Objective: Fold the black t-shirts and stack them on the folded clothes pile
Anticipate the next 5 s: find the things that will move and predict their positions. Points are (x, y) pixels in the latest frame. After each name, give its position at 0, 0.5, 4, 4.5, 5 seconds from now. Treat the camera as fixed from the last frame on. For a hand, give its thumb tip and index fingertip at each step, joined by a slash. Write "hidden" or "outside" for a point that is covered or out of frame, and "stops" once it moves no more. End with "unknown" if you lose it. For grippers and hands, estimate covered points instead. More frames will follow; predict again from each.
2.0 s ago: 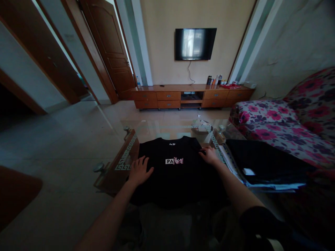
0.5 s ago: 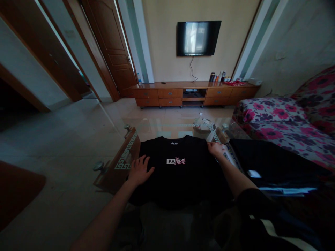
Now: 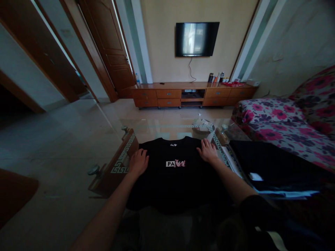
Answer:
black t-shirt with pink logo: (175, 174) (176, 169) (179, 179) (179, 171) (179, 168)
left hand: (149, 157)/(147, 151) (153, 148)/(150, 141) (130, 179)/(137, 179) (136, 197)/(138, 168) (132, 189)/(136, 176)
right hand: (198, 148)/(202, 141) (196, 142)/(202, 135) (242, 172)/(239, 179) (234, 181)/(232, 165) (246, 185)/(233, 168)

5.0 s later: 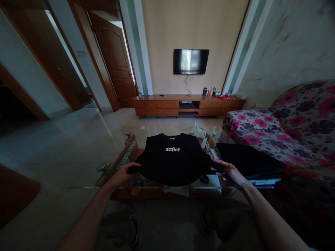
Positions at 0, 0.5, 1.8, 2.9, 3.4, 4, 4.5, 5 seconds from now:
black t-shirt with pink logo: (173, 160) (173, 157) (173, 158) (173, 176) (174, 168) stops
left hand: (138, 175)/(140, 167) (132, 161)/(132, 161) (128, 158)/(130, 155) unknown
right hand: (221, 171)/(214, 160) (220, 167)/(217, 160) (226, 161)/(223, 160) (248, 204)/(241, 194) (218, 159)/(218, 159) (211, 161)/(210, 155) (212, 162)/(211, 155) (196, 165)/(197, 158)

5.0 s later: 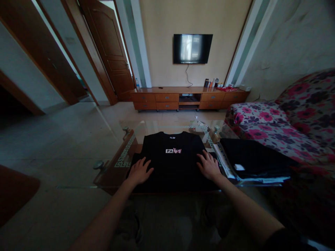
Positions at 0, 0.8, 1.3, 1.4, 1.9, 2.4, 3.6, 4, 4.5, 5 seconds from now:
black t-shirt with pink logo: (173, 165) (174, 155) (174, 157) (175, 157) (174, 160) (174, 160) (174, 161) (174, 162) (174, 166) (174, 160)
left hand: (151, 169)/(149, 161) (170, 169)/(172, 159) (164, 172)/(161, 159) (160, 172)/(157, 159) (150, 175)/(145, 165) (150, 166)/(146, 156) (144, 156)/(142, 152) (146, 142)/(144, 140) (148, 135)/(144, 135) (146, 131)/(145, 132)
right hand: (199, 163)/(199, 155) (170, 167)/(170, 157) (179, 172)/(183, 160) (186, 172)/(190, 160) (205, 172)/(209, 162) (202, 163)/(205, 154) (203, 155)/(207, 149) (199, 139)/(201, 136) (195, 134)/(199, 132) (198, 131)/(199, 130)

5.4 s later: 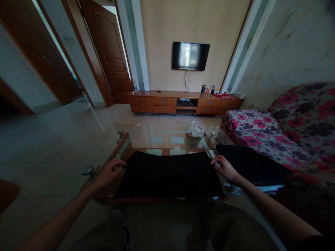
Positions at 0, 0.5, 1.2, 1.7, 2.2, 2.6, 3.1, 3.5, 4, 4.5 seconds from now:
left hand: (123, 168)/(125, 166) (138, 184)/(144, 180) (137, 192)/(147, 170) (137, 159)/(134, 161) (136, 161)/(137, 163) (135, 163)/(139, 156) (155, 174)/(158, 163) (161, 169)/(160, 161) (169, 164)/(168, 158) (171, 170)/(171, 157)
right hand: (216, 168)/(211, 164) (202, 182)/(196, 177) (206, 187)/(199, 178) (204, 161)/(206, 160) (205, 162)/(203, 160) (206, 165)/(202, 154) (187, 178)/(187, 165) (188, 169)/(189, 161) (179, 162)/(180, 154) (172, 166)/(175, 156)

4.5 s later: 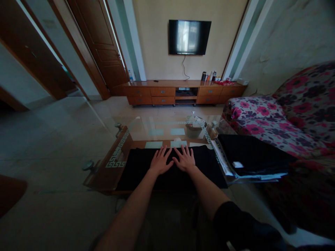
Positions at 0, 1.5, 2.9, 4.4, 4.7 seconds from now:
black t-shirt with pink logo: (172, 169) (170, 169) (170, 161) (186, 162) (184, 161)
left hand: (173, 162)/(172, 149) (152, 158)/(146, 148) (147, 158)/(142, 149) (174, 163)/(173, 159) (192, 185)/(193, 182)
right hand: (173, 158)/(176, 148) (186, 153)/(188, 146) (193, 155)/(196, 146) (172, 151)/(169, 157) (172, 152)/(175, 150)

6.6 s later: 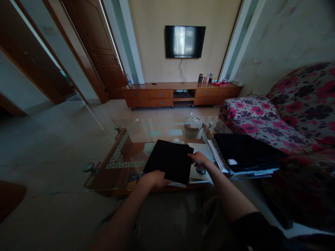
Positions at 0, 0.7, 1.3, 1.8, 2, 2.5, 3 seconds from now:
black t-shirt with pink logo: (170, 162) (174, 165) (172, 168) (172, 167) (172, 166) (173, 166) (176, 172)
left hand: (169, 181)/(164, 179) (168, 167)/(165, 159) (171, 162)/(169, 150) (167, 165)/(167, 155) (168, 167)/(166, 156) (159, 162)/(153, 154) (160, 164)/(161, 165)
right hand: (188, 155)/(190, 161) (192, 158)/(195, 157) (174, 159)/(177, 148) (173, 162)/(175, 152) (172, 166)/(174, 155) (187, 156)/(194, 150) (186, 157)/(186, 157)

